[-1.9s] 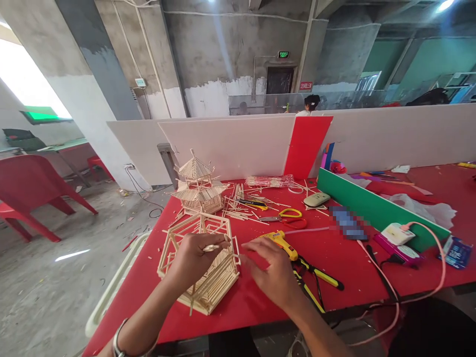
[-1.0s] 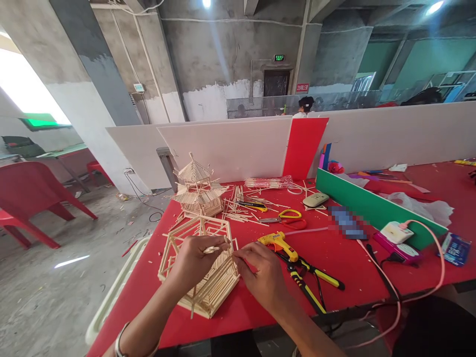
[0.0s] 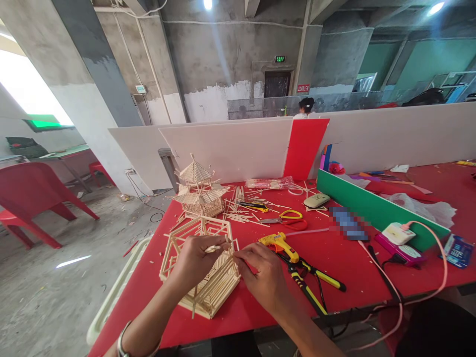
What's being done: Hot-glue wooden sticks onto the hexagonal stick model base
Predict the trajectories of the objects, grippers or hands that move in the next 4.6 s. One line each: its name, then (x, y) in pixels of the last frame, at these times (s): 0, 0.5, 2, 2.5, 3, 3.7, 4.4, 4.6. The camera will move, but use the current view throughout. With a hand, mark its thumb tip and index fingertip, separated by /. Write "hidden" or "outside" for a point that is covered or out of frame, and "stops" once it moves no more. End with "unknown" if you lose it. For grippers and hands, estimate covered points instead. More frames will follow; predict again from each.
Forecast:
left hand: (226, 245)/(227, 251) (226, 245)/(228, 250) (225, 244)/(228, 249) (224, 246)/(227, 247) (223, 253)/(229, 256) stops

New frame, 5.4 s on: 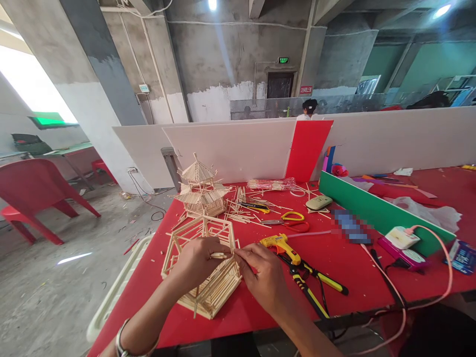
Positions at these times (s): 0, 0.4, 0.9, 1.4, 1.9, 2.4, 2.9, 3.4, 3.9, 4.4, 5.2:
bunch of short wooden sticks: (219, 255) (219, 255) (219, 255) (220, 255) (219, 256) (219, 255) (219, 255) (219, 256) (212, 257) (210, 259) (165, 323)
left hand: (224, 254)/(230, 258) (224, 255)/(228, 262) (222, 255)/(226, 263) (222, 256)/(225, 264) (222, 256)/(228, 262) (221, 257)/(229, 261) (220, 257)/(229, 261) (219, 259)/(231, 259) (221, 252)/(222, 264) (220, 249)/(226, 258) (199, 308)/(199, 318)
right hand: (238, 258)/(230, 251) (238, 258)/(230, 251) (238, 258)/(230, 251) (237, 258)/(230, 251) (238, 259)/(231, 251) (238, 258)/(230, 252) (239, 259)/(230, 252) (239, 259)/(230, 253) (250, 260)/(240, 248) unknown

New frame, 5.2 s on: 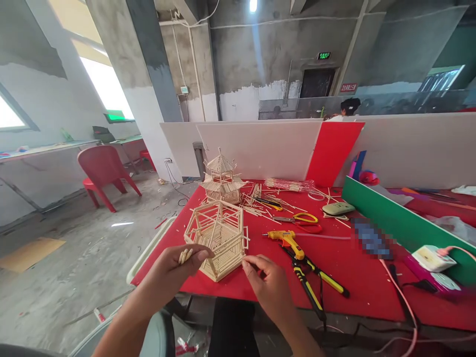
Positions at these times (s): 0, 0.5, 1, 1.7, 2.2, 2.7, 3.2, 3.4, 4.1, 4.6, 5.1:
yellow hot glue gun: (286, 240) (286, 240) (286, 240) (286, 240) (286, 240) (286, 240) (286, 240) (286, 240) (286, 240) (285, 237) (292, 229)
bunch of short wooden sticks: (185, 256) (162, 258) hidden hidden (229, 293) (230, 281) (198, 257) (202, 229) (233, 220) (238, 218) (238, 221)
single short wooden stick: hidden hidden hidden hidden hidden (263, 296) (221, 253) (219, 226) hidden hidden hidden
left hand: (208, 252)/(207, 263) (175, 248)/(181, 250) unknown
right hand: (247, 262)/(240, 260) (214, 279)/(218, 260) (228, 279)/(229, 284) (247, 267)/(246, 264) (228, 290)/(220, 284) (260, 268)/(262, 283) (264, 262)/(257, 259) (245, 278)/(248, 265) (258, 259)/(259, 243) (293, 246)/(294, 242) (297, 241)/(300, 234)

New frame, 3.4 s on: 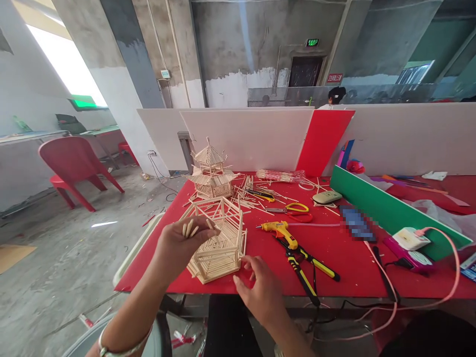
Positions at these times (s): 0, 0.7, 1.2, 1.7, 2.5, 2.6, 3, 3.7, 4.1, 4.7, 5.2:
yellow hot glue gun: (280, 231) (280, 231) (278, 228) (285, 220) (266, 207) (263, 208) (254, 208) (252, 207) (251, 210) stops
bunch of short wooden sticks: (190, 229) (225, 216) (230, 214) (231, 217) (228, 210) (228, 207) (229, 210) stops
single short wooden stick: (210, 224) hidden hidden hidden (235, 195) (234, 194) (232, 195) stops
left hand: (217, 233)/(213, 235) (238, 220)/(235, 227) (242, 218)/(240, 224) (241, 220)/(239, 227) (234, 216)/(227, 223) (235, 215)/(226, 220) (236, 217)/(224, 221) (236, 218)/(224, 221) (237, 218)/(229, 222) (234, 219)/(225, 221) (233, 219)/(236, 220)
right hand: (240, 274)/(242, 261) (253, 253)/(252, 237) (286, 237)/(286, 233) (290, 232)/(292, 224) (273, 216)/(278, 205) (269, 215)/(275, 204) (260, 213)/(265, 204) (257, 212)/(263, 204) (256, 213)/(260, 205) stops

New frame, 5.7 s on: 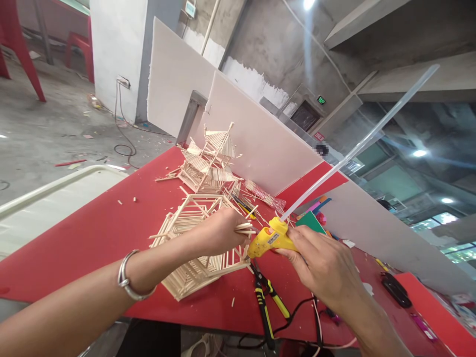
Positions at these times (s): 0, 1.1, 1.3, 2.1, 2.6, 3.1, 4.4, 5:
yellow hot glue gun: (273, 238) (274, 239) (274, 240) (275, 240) (275, 239) (276, 240) (286, 244) (278, 241)
bunch of short wooden sticks: (245, 229) (244, 228) (244, 228) (243, 229) (243, 228) (243, 229) (250, 239) (252, 244)
left hand: (244, 241)/(245, 243) (241, 240)/(237, 242) (243, 242)/(240, 244) (242, 241)/(234, 240) (243, 241)/(234, 240) (242, 241)/(234, 241) (253, 246)/(253, 255) (259, 247)/(256, 254)
right hand: (284, 248)/(285, 235) (284, 248)/(285, 238) (277, 252)/(286, 239) (292, 247)/(288, 241) (292, 248)/(288, 241) (286, 249)/(288, 240) (289, 254)/(290, 254) (282, 251)/(283, 253)

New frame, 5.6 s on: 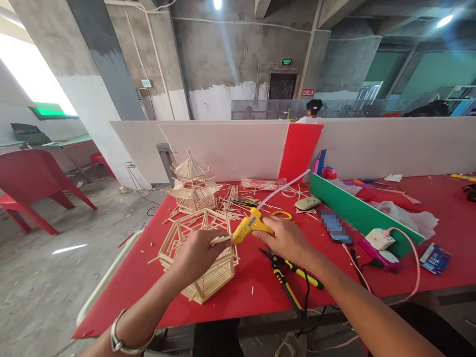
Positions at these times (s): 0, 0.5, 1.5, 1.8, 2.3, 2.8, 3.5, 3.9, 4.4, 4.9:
bunch of short wooden sticks: (220, 240) (212, 253) (216, 246) stops
left hand: (230, 241)/(232, 243) (225, 252)/(221, 250) (228, 241)/(230, 240) stops

